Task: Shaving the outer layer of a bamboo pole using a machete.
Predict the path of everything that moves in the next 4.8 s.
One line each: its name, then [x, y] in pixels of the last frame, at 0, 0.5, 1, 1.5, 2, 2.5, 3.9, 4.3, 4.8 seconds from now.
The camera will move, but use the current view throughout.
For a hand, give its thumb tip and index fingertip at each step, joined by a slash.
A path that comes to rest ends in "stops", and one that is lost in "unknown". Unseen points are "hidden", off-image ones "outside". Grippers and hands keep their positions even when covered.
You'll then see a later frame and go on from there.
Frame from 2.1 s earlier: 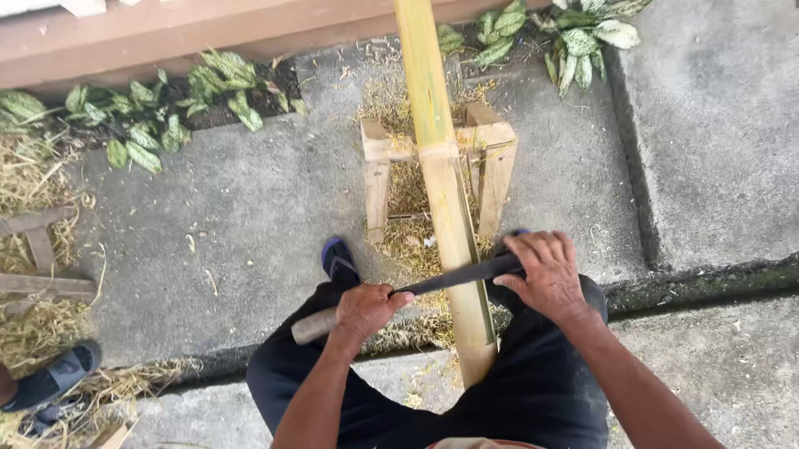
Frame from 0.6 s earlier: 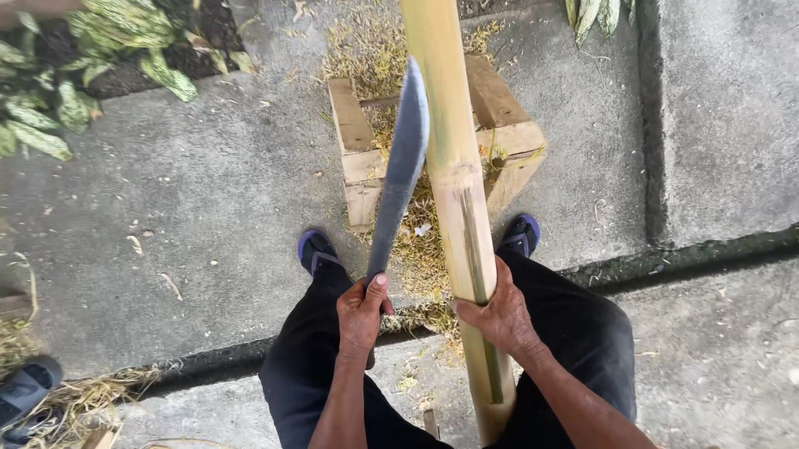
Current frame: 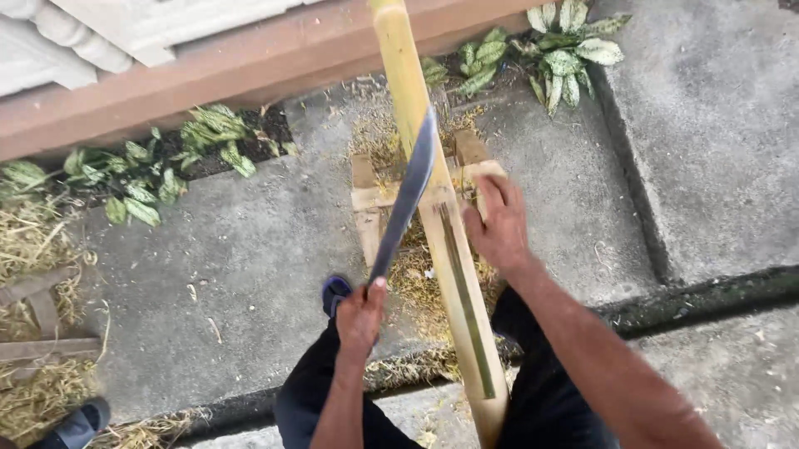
machete with wooden handle: [397, 222] [384, 221] [394, 236] [414, 294] [410, 328] [406, 252] [419, 307] [420, 301] [386, 197]
left hand: [380, 279]/[380, 294] [377, 228]/[363, 243] [388, 244]/[368, 258] [411, 304]/[389, 314] [410, 342]/[385, 348] [402, 260]/[380, 275] [419, 311]/[394, 324] [419, 308]/[392, 323] [380, 203]/[358, 214]
right hand: [466, 208]/[476, 179] [464, 189]/[479, 161] [469, 209]/[482, 182] [489, 270]/[502, 245] [488, 305]/[500, 279] [480, 228]/[494, 203] [498, 280]/[510, 253] [501, 280]/[514, 252] [466, 175]/[482, 146]

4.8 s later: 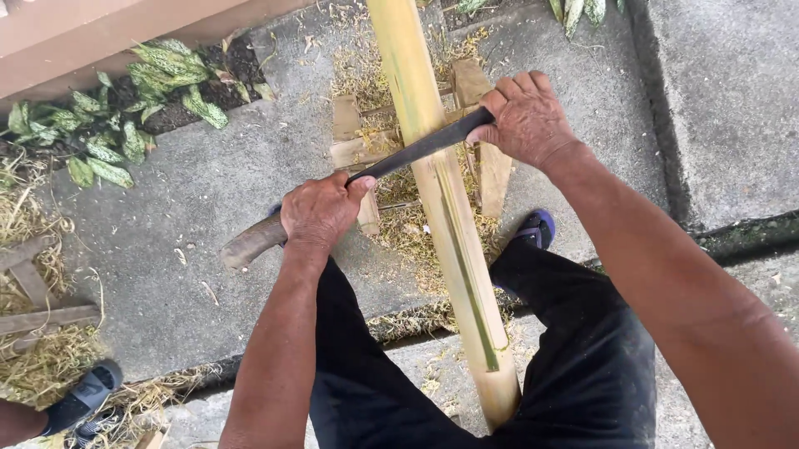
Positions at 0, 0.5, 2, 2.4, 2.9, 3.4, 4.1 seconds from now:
machete with wooden handle: [377, 170] [401, 240] [403, 240] [426, 337] [397, 201] [406, 234] [411, 288]
left hand: [369, 178]/[346, 190] [396, 248]/[371, 263] [396, 250]/[375, 261] [419, 346]/[394, 353] [386, 212]/[368, 232] [395, 246]/[374, 262] [403, 297]/[384, 306]
right hand: [469, 141]/[490, 104] [490, 212]/[506, 179] [495, 219]/[511, 184] [515, 320]/[531, 289] [477, 171]/[502, 144] [487, 210]/[512, 184] [493, 276]/[509, 239]

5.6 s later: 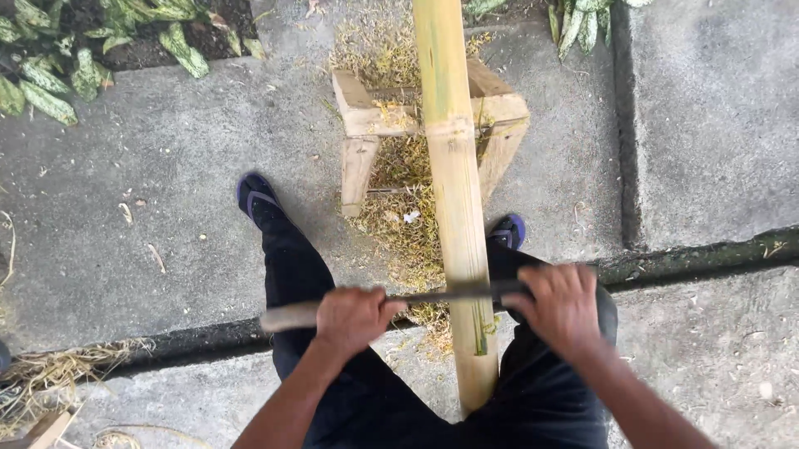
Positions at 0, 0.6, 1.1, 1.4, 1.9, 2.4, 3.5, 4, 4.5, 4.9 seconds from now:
machete with wooden handle: [412, 298] [394, 145] [408, 314] [391, 195] [404, 307] [392, 173] [383, 206] [392, 226] [400, 278] [381, 201]
left hand: [405, 304]/[374, 312] [384, 157]/[363, 161] [404, 314]/[374, 318] [387, 203]/[360, 221] [404, 313]/[372, 324] [381, 186]/[354, 194] [390, 205]/[359, 210] [397, 228]/[363, 239] [397, 284]/[365, 293] [387, 207]/[350, 219]
right hand: [504, 303]/[525, 273] [485, 129]/[506, 91] [498, 301]/[515, 271] [481, 173]/[502, 146] [498, 294]/[515, 267] [479, 155]/[499, 121] [474, 188]/[488, 159] [481, 204]/[494, 178] [486, 258]/[502, 235] [472, 186]/[493, 161]

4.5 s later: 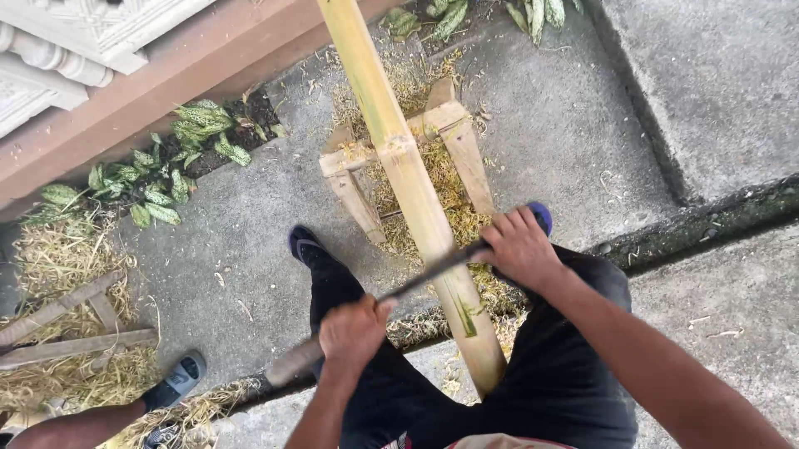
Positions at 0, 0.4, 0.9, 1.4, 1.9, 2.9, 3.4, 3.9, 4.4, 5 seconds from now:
machete with wooden handle: [395, 294] [361, 231] [345, 206] [350, 210] [375, 281] [402, 331] [396, 313] [397, 325] [407, 344] [398, 329]
left hand: [391, 301]/[370, 314] [363, 235]/[341, 252] [343, 217]/[326, 237] [348, 221]/[333, 235] [374, 289]/[357, 300] [400, 343]/[382, 354] [390, 321]/[375, 328] [396, 335]/[378, 343] [393, 347]/[375, 351] [382, 338]/[366, 346]
right hand: [474, 259]/[487, 233] [442, 195]/[458, 166] [425, 167]/[437, 136] [427, 170]/[435, 143] [458, 240]/[467, 211] [483, 295]/[491, 267] [474, 273]/[487, 245] [475, 289]/[487, 258] [478, 330]/[488, 303] [466, 315]/[468, 288]

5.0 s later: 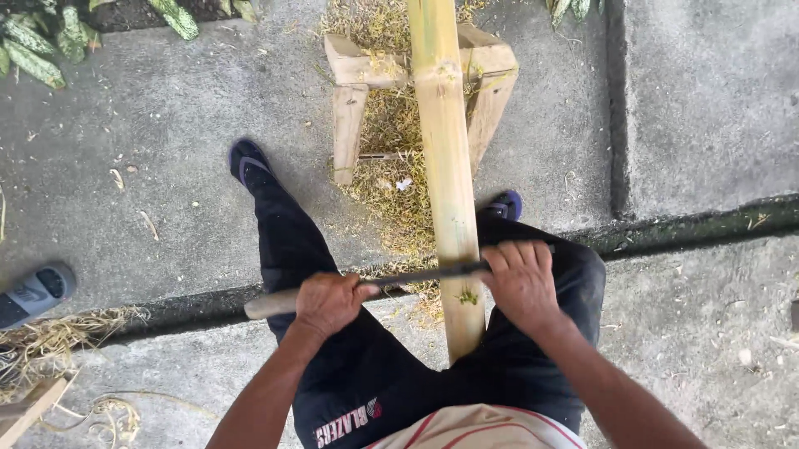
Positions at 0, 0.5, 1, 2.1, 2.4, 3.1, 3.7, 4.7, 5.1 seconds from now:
machete with wooden handle: [397, 279] [387, 266] [382, 299] [406, 300] [405, 298] [417, 263] [423, 292] [422, 291] [436, 269]
left hand: [376, 286]/[350, 292] [373, 273]/[346, 278] [367, 304]/[344, 301] [395, 303]/[368, 307] [399, 302]/[374, 305] [404, 273]/[381, 274] [423, 296]/[398, 300] [429, 294]/[406, 295] [425, 277]/[401, 285]
right hand: [476, 276]/[485, 250] [469, 263]/[481, 243] [480, 290]/[481, 269] [497, 286]/[502, 262] [495, 272]/[503, 248] [495, 239]/[504, 219] [507, 267]/[518, 244] [504, 260]/[512, 238] [512, 256]/[526, 231]

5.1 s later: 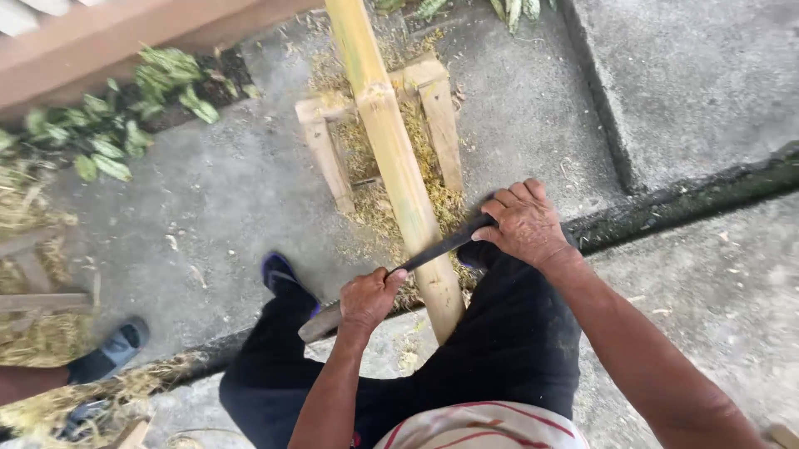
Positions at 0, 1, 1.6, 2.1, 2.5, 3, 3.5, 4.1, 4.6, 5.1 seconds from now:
machete with wooden handle: [412, 263] [418, 259] [417, 259] [420, 303] [410, 291] [411, 295] [405, 285] [413, 273] [421, 279] [425, 297]
left hand: [405, 272]/[387, 286] [405, 277]/[393, 288] [407, 285]/[393, 296] [409, 305]/[400, 301] [407, 291]/[390, 306] [407, 286]/[391, 299] [413, 285]/[396, 304] [424, 280]/[408, 297] [422, 274]/[407, 294] [415, 286]/[404, 298]
right hand: [479, 237]/[489, 210] [472, 241]/[490, 218] [469, 245]/[486, 220] [476, 290]/[489, 265] [477, 264]/[488, 236] [487, 260]/[497, 233] [484, 243]/[497, 221] [492, 229]/[500, 201] [494, 236]/[500, 209] [503, 272]/[513, 244]

